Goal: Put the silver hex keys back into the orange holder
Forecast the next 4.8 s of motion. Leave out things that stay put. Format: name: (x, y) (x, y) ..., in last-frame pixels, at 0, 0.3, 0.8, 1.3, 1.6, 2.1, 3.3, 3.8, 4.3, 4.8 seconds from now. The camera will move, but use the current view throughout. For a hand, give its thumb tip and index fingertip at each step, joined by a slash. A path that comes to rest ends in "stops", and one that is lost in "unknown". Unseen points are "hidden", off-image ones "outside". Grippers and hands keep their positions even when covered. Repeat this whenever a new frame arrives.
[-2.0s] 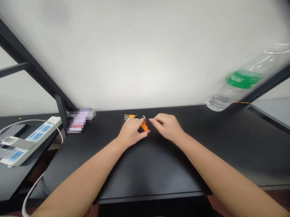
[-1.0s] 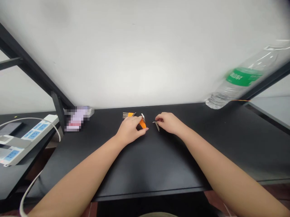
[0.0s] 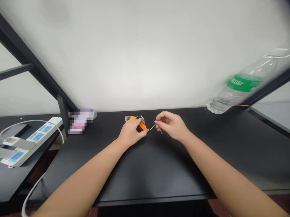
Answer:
silver hex key: (153, 127) (150, 124) (150, 124) (146, 125) hidden hidden hidden hidden hidden hidden
small silver hex key: (161, 131) hidden hidden hidden hidden (159, 128) (153, 126) (149, 124) (150, 125) hidden
right hand: (156, 123)/(157, 123) (154, 121)/(155, 122) (153, 121)/(155, 121) (149, 128)/(146, 130) (150, 130)/(144, 131) (161, 125)/(159, 126) (157, 123)/(157, 120) (153, 122)/(154, 123) (151, 123)/(152, 124) (149, 128)/(150, 131)

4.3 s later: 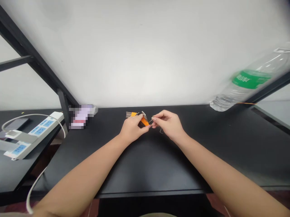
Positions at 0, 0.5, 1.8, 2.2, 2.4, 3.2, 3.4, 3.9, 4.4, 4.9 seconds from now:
orange hex key holder: (145, 122) (145, 122) (145, 121) (145, 121) (145, 121) (145, 123) (145, 122) (146, 123) (163, 118) (164, 118)
orange hex key holder: (134, 114) (134, 114) (134, 114) (134, 114) (134, 114) (134, 114) (134, 114) (134, 114) (133, 115) (136, 119)
thin silver hex key: (161, 131) hidden (153, 121) (153, 121) (153, 122) (153, 122) (151, 122) hidden hidden hidden
bunch of silver hex keys: (129, 114) (129, 114) (129, 114) (129, 114) (129, 114) (129, 114) (129, 114) (129, 114) (130, 115) (132, 120)
left hand: (148, 125)/(143, 124) (148, 126)/(145, 122) (150, 125)/(147, 121) (150, 125)/(147, 122) (150, 125)/(147, 122) (149, 127)/(144, 125) (149, 126)/(144, 124) (149, 128)/(146, 125) (130, 120)/(135, 110) (138, 125)/(138, 118)
right hand: (152, 119)/(154, 120) (150, 123)/(151, 127) (155, 119)/(154, 120) (157, 121)/(154, 123) (157, 121)/(154, 123) (155, 120)/(154, 124) (152, 121)/(151, 124) (150, 126)/(150, 130) (163, 118)/(164, 119) (154, 122)/(151, 118)

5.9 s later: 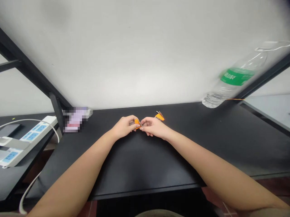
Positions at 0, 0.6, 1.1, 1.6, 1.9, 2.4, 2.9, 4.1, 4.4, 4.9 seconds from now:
orange hex key holder: (137, 122) (138, 126) (139, 127) (138, 128) (136, 127) (132, 124) stops
bunch of silver hex keys: (133, 123) (134, 126) (136, 127) (142, 125) (143, 126) (145, 125) (147, 126) (144, 127) stops
left hand: (139, 125)/(140, 125) (140, 129)/(140, 122) (140, 130)/(142, 127) (141, 132)/(141, 125) (137, 131)/(138, 124) (133, 128)/(136, 119) stops
right hand: (141, 128)/(141, 126) (144, 128)/(144, 129) (141, 125)/(143, 125) (147, 124)/(148, 123) (150, 122)/(151, 122) (152, 122)/(147, 120) (156, 122)/(151, 123) (151, 126)/(149, 129) (154, 124)/(150, 127) (158, 124)/(152, 128)

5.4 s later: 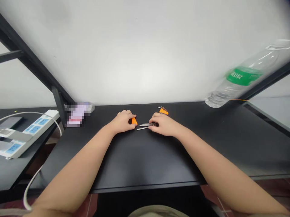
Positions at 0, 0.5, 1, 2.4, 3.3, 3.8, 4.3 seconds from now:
orange hex key holder: (134, 121) (136, 121) (139, 119) (133, 120) stops
left hand: (135, 125)/(138, 116) (136, 125)/(138, 117) (140, 124)/(143, 114) (134, 123)/(137, 116) stops
right hand: (152, 126)/(152, 126) (149, 130)/(147, 129) (144, 118)/(144, 120) (155, 126)/(152, 128) (157, 125)/(158, 129) (160, 126)/(158, 127) (159, 126)/(155, 128)

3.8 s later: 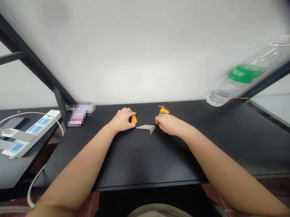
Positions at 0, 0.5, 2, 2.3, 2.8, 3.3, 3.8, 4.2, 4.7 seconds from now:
orange hex key holder: (134, 119) (134, 119) (135, 116) (136, 114) (139, 114) (142, 118) (139, 114) stops
large silver hex key: (145, 128) (145, 128) (147, 125) (148, 123) (147, 117) (146, 121) (142, 120) stops
silver hex key: hidden hidden hidden hidden hidden hidden (148, 122) (149, 125) (146, 116)
left hand: (134, 123)/(138, 115) (135, 123)/(138, 115) (136, 120)/(139, 112) (138, 120)/(139, 109) (142, 119)/(142, 109) (143, 123)/(146, 113) (139, 119)/(142, 109) stops
right hand: (161, 125)/(159, 127) (160, 125)/(156, 128) (156, 125)/(155, 127) (156, 123)/(153, 124) (153, 118)/(151, 119) (145, 121)/(146, 119) (154, 122)/(154, 123) (157, 125)/(156, 126) (154, 117)/(152, 119)

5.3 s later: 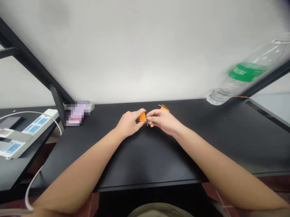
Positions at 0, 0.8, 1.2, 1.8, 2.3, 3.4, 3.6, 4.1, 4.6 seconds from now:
silver hex key: hidden (151, 122) (150, 116) (149, 115) (150, 117) (146, 118) (146, 118) (146, 118) hidden
right hand: (147, 118)/(147, 118) (159, 123)/(158, 125) (156, 118)/(155, 119) (153, 116)/(154, 117) (154, 117)/(155, 118) (159, 121)/(157, 122) (160, 122)/(159, 123) (156, 120)/(156, 119) (151, 116)/(152, 117)

